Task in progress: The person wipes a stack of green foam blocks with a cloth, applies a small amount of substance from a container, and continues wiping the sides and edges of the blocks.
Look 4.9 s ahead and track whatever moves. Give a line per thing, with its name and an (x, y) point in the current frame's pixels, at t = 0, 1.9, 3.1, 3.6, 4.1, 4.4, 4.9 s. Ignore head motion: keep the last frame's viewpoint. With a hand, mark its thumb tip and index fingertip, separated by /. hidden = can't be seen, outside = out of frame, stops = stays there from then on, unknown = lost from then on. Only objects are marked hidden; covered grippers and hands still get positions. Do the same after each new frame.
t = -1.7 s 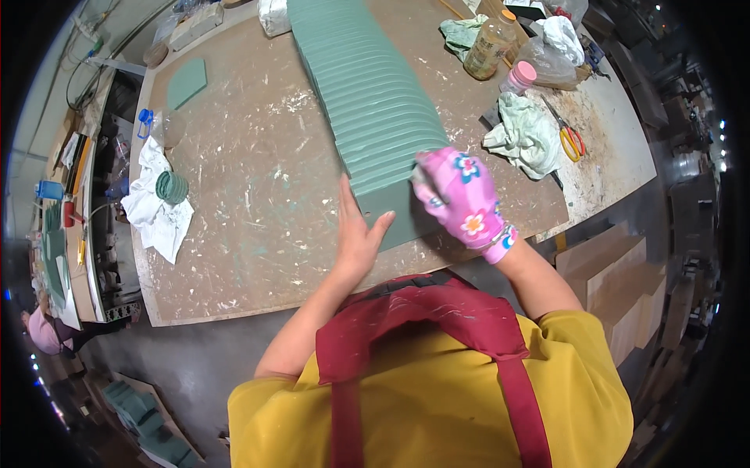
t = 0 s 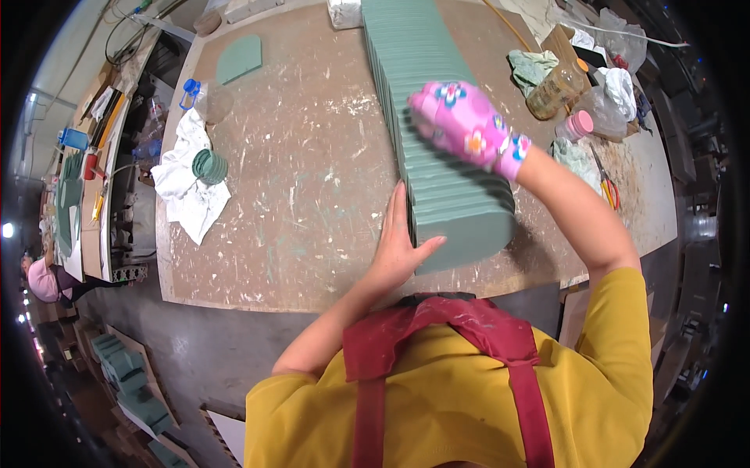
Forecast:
small grey-green wiping cloth: (414, 116) (411, 89) (464, 83) (448, 85) (431, 88) (404, 99) (374, 50)
left hand: (440, 240)/(398, 186) (317, 106)/(304, 88) (309, 110)/(299, 98) (306, 112)/(297, 100) unknown
right hand: (426, 133)/(418, 115) (417, 105)/(401, 80) (469, 93)/(466, 71) (397, 98)/(393, 84) (437, 88)/(442, 82) (416, 107)/(413, 100) (383, 55)/(382, 45)

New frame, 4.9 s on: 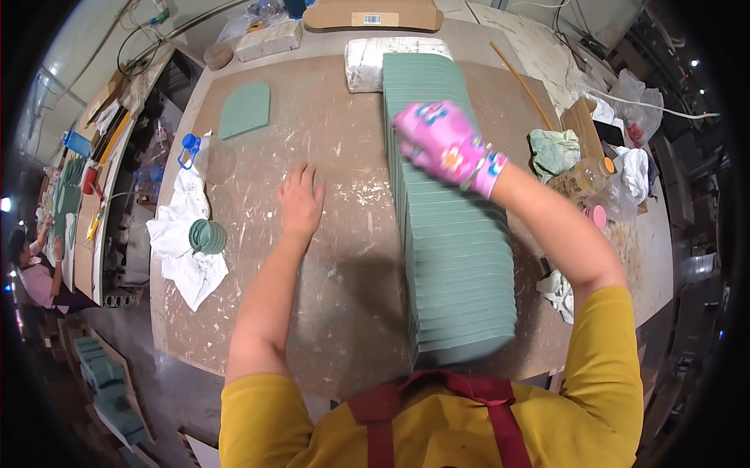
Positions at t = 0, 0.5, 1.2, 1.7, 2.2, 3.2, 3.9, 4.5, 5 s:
small grey-green wiping cloth: (398, 136) (462, 124) (402, 88) (409, 92) (449, 105) hidden hidden hidden hidden
left hand: (319, 184)/(310, 168) (319, 181)/(310, 167) (325, 170)/(313, 152) stops
right hand: (407, 143)/(408, 131) (467, 131)/(470, 126) (404, 105)/(402, 93) (417, 99)/(419, 91) (462, 103)/(468, 97) (396, 72)/(393, 65) (405, 78)/(407, 67) (406, 56)/(407, 50) (403, 47)/(407, 46)

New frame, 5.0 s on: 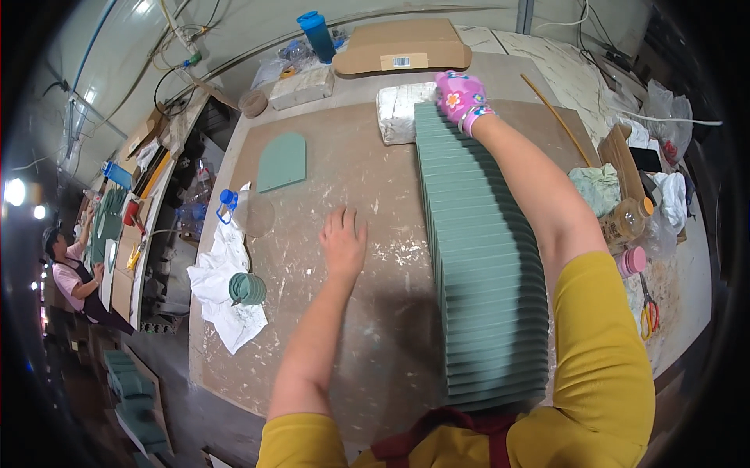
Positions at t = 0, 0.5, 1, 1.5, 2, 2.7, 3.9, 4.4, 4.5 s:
small grey-green wiping cloth: hidden hidden hidden (503, 132) (499, 112) (491, 154) hidden (501, 169) (509, 184)
left hand: (363, 226)/(352, 210) (355, 227)/(344, 211) (355, 227)/(345, 211) (354, 226)/(345, 211) (353, 227)/(343, 211) (351, 228)/(341, 212) stops
right hand: (431, 95)/(434, 93) (428, 109)/(426, 106) (440, 123)/(443, 123) (497, 137)/(503, 131) (501, 113)/(506, 108) (490, 160)/(496, 155) (462, 195)/(457, 181) (507, 175)/(505, 160) (511, 189)/(513, 176)

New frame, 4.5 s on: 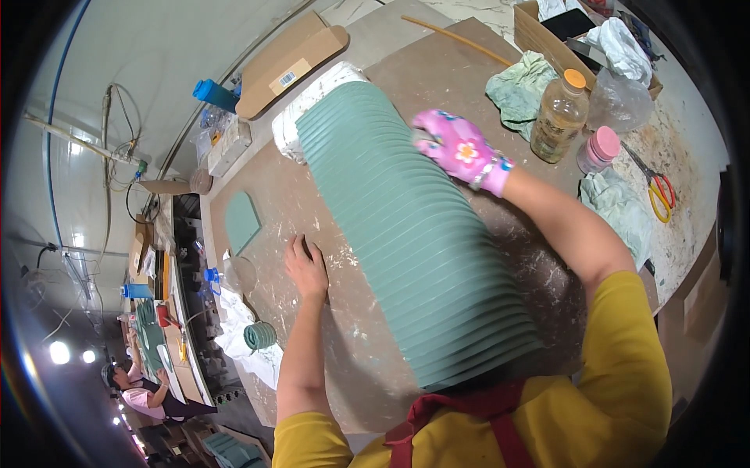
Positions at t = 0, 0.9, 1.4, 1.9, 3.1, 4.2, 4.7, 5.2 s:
small grey-green wiping cloth: (420, 138) (386, 99) (393, 115) (399, 116) (413, 215) (489, 201) (484, 227) (518, 242)
left hand: (312, 244)/(301, 234) (311, 244)/(301, 233) (311, 244)/(300, 234) (309, 244)/(298, 234) (312, 239)/(301, 228) (338, 276)/(325, 259) (460, 376)/(405, 343) (463, 368)/(411, 335)
right hand: (423, 143)/(422, 127) (387, 103)/(389, 85) (401, 116)/(400, 106) (399, 119)/(398, 103) (430, 224)/(419, 204) (495, 212)/(494, 180) (487, 238)/(479, 220) (514, 241)/(515, 216)

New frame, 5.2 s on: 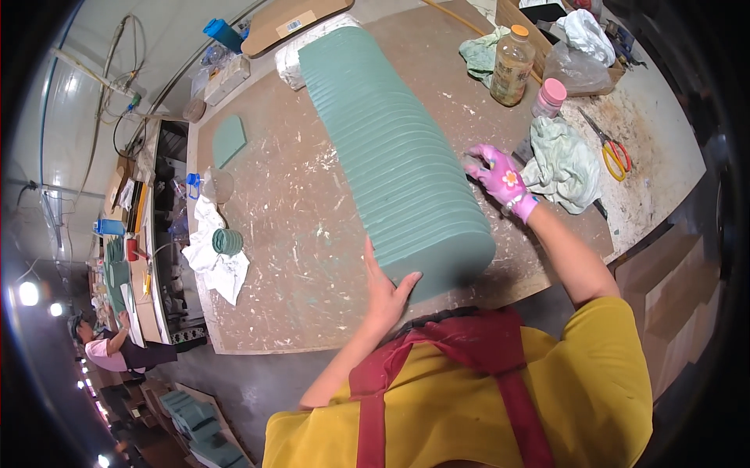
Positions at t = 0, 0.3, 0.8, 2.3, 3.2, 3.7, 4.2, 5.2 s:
small grey-green wiping cloth: (471, 163) (384, 149) hidden hidden (472, 164) (422, 190) (456, 212) (469, 217)
left hand: (418, 274)/(370, 238) (417, 271)/(370, 236) (421, 270)/(369, 233) (414, 273)/(377, 233) (409, 269)/(360, 232) (403, 270)/(357, 235) (405, 269)/(359, 233) (423, 260)/(374, 224)
right hand: (466, 159)/(469, 142) (395, 148)/(392, 139) (388, 179)/(381, 165) (369, 230)/(373, 229) (467, 171)/(470, 151) (440, 196)/(429, 171) (456, 227)/(452, 202) (457, 226)/(458, 205)

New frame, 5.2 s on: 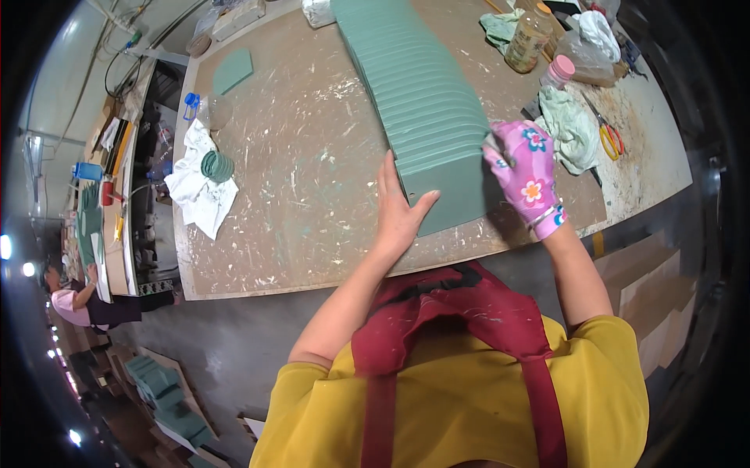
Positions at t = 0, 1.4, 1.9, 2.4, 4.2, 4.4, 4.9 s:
small grey-green wiping cloth: (491, 144) (465, 102) (453, 113) (468, 82) (390, 33) (405, 16) (417, 21)
left hand: (434, 193)/(386, 151) (445, 197)/(394, 148) (444, 197)/(392, 154) (445, 195)/(393, 151) (447, 212)/(398, 162) stops
right hand: (479, 150)/(481, 132) (471, 93)/(464, 90) (449, 119)/(455, 103) (452, 84)/(462, 73) (396, 30)/(403, 23) (405, 20)/(411, 14) (413, 21)/(418, 15)

